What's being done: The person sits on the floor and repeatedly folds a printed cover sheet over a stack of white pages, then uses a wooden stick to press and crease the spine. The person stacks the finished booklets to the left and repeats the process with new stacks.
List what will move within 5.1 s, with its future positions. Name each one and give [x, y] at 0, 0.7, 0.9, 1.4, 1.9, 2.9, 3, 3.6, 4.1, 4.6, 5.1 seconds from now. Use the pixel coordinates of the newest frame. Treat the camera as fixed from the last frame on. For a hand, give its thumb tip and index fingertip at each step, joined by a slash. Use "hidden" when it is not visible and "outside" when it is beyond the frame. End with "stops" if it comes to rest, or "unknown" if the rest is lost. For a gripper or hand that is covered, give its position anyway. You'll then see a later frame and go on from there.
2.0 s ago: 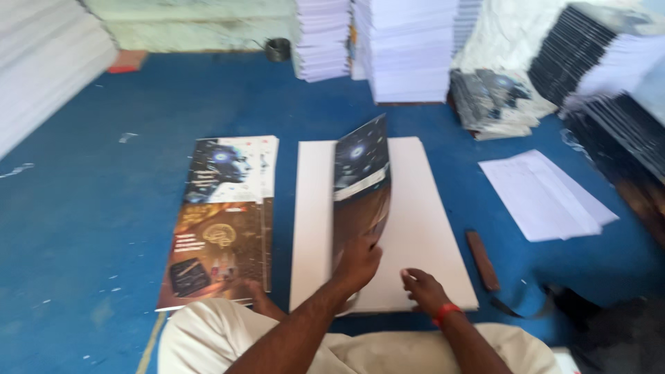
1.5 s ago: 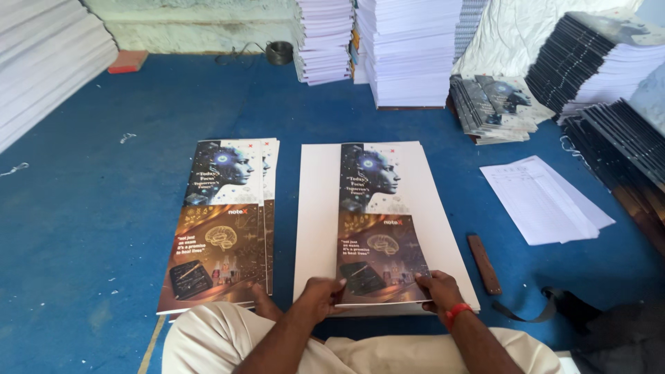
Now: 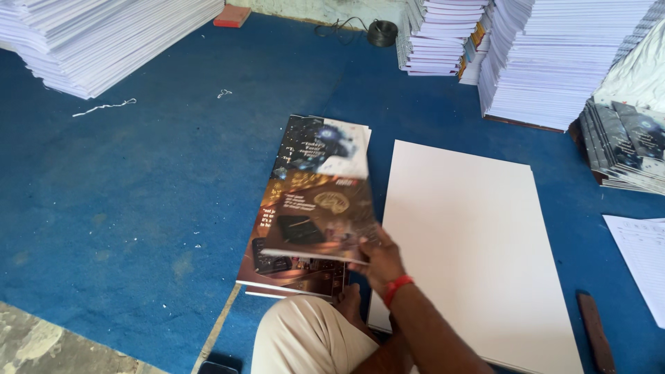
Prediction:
printed noteX cover sheet: [468, 244] [468, 244] [468, 244] [468, 244] [538, 263] [574, 251] [568, 247] [532, 215] [512, 201] [488, 204] [481, 210]
left hand: [403, 288]/[419, 301] [417, 298]/[418, 310] [420, 306]/[418, 307] [441, 337]/[418, 287] [443, 334]/[419, 287] [448, 304]/[438, 273] [448, 299]/[437, 274] [469, 202]/[453, 185] [480, 231]/[469, 202] [461, 229]/[458, 209] [426, 216]/[416, 209]
right hand: [364, 241]/[366, 222] [420, 282]/[413, 276] [525, 322]/[520, 313] [555, 337]/[564, 329] [570, 331]/[588, 328] [631, 303]/[635, 296] [605, 293]/[603, 295] [447, 290]/[450, 289] [440, 296]/[439, 282] [463, 217]/[476, 187] [449, 233]/[467, 197]

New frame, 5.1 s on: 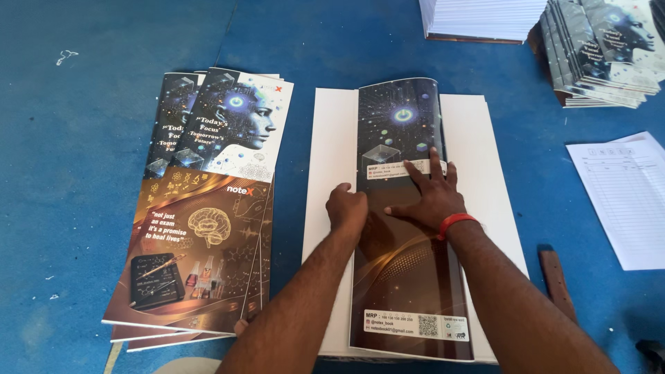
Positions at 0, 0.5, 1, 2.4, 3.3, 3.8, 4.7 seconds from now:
flat brown wooden stick: [556, 280] [556, 280] [556, 280] [556, 280] [556, 280] [507, 214] [468, 188]
left hand: [358, 196]/[348, 186] [355, 193]/[350, 193] [356, 195]/[351, 196] [388, 202]/[382, 184] [393, 210]/[388, 185] stops
right hand: [386, 218]/[406, 164] [387, 222]/[404, 168] [387, 224]/[405, 171] [389, 212]/[404, 169] [533, 279]/[564, 255] [507, 216]/[493, 201] [427, 198]/[426, 189]

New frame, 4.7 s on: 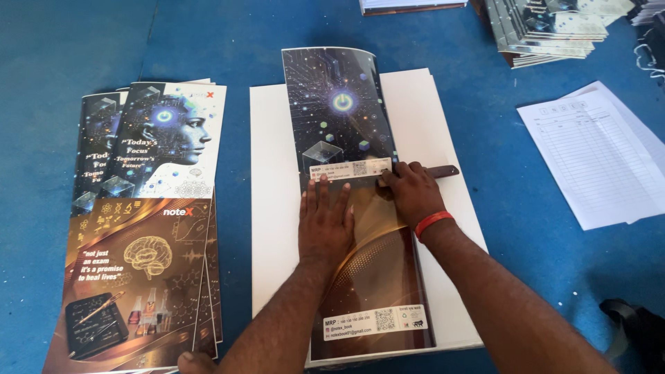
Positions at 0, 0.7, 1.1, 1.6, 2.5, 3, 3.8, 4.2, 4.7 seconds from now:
printed noteX cover sheet: [356, 203] [359, 202] [359, 201] [359, 198] [360, 203] [358, 201] [336, 235] stops
flat brown wooden stick: [424, 175] [443, 213] [449, 230] [457, 251] [467, 331] [454, 363] [417, 286] [402, 272] [411, 276]
left hand: [351, 210]/[346, 183] [353, 212]/[347, 186] [352, 211]/[347, 185] [352, 211]/[348, 185] [353, 213]/[347, 188] [352, 213]/[348, 187] [329, 247]/[326, 218] stops
right hand: [385, 189]/[384, 179] [414, 218]/[402, 216] [423, 236]/[407, 230] [429, 255]/[411, 250] [431, 334]/[417, 335] [430, 361]/[417, 354] [412, 281]/[409, 253] [414, 273]/[397, 256] [397, 269]/[379, 256]

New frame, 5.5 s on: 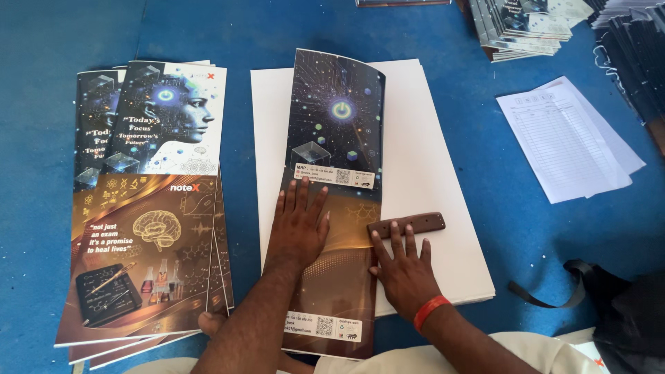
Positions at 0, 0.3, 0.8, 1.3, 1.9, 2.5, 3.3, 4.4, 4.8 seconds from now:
flat brown wooden stick: [406, 225] [406, 219] [406, 225] [407, 200] [406, 173] [406, 149] [407, 122] [436, 119] [476, 156]
right hand: [374, 267]/[375, 231] [388, 227]/[384, 200] [370, 244]/[384, 212] [371, 224]/[381, 193] [387, 192]/[380, 163] [392, 167]/[381, 140] [391, 135]/[383, 111] [435, 126]/[429, 103] [472, 162]/[474, 135]

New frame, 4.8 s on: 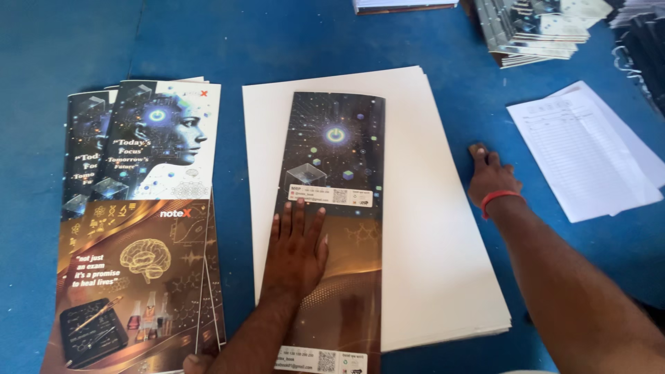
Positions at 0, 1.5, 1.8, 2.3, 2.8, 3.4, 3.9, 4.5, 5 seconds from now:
printed noteX cover sheet: [330, 220] [329, 217] [378, 189] [362, 200] [363, 197] [347, 178] [145, 203] [133, 221] [133, 221]
flat brown wooden stick: [484, 166] [543, 255] stops
left hand: [324, 239]/[320, 207] [379, 336]/[378, 302] [395, 342]/[388, 272] [325, 313]/[325, 312] [322, 331]/[323, 332] [289, 312]/[311, 317] [303, 316]/[319, 321] [308, 322]/[323, 330] [324, 344]/[308, 318]
right hand: [479, 176]/[482, 146] [409, 333]/[413, 303] [427, 306]/[417, 300] [425, 322]/[422, 317] [424, 321]/[418, 296] [401, 328]/[407, 279] [175, 320]/[177, 281] [219, 320]/[221, 302] [426, 280]/[425, 263]

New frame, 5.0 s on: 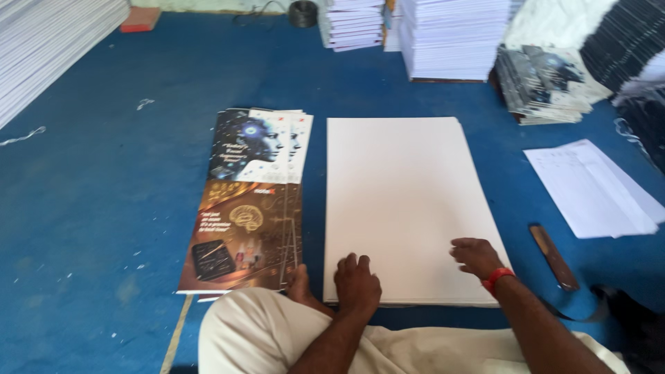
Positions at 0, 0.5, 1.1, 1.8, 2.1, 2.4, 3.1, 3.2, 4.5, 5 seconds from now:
printed noteX cover sheet: [405, 203] [405, 203] [413, 208] [422, 201] [424, 189] [421, 179] [409, 189] [408, 191] [404, 200] [402, 199]
left hand: [376, 277]/[365, 261] [393, 308]/[375, 259] [395, 290]/[372, 254] [398, 248]/[389, 223] [394, 207]/[386, 196] [415, 163]/[406, 135] [402, 185]/[392, 163] [400, 186]/[391, 164] [367, 181]/[364, 184] [389, 179]/[381, 170]
right hand: [453, 250]/[453, 243] [497, 267]/[505, 258] [528, 246]/[541, 243] [513, 211]/[513, 211] [415, 235]/[417, 217] [394, 244]/[394, 228] [404, 188]/[414, 153] [402, 175]/[409, 146] [391, 189]/[400, 160] [391, 187]/[398, 162]

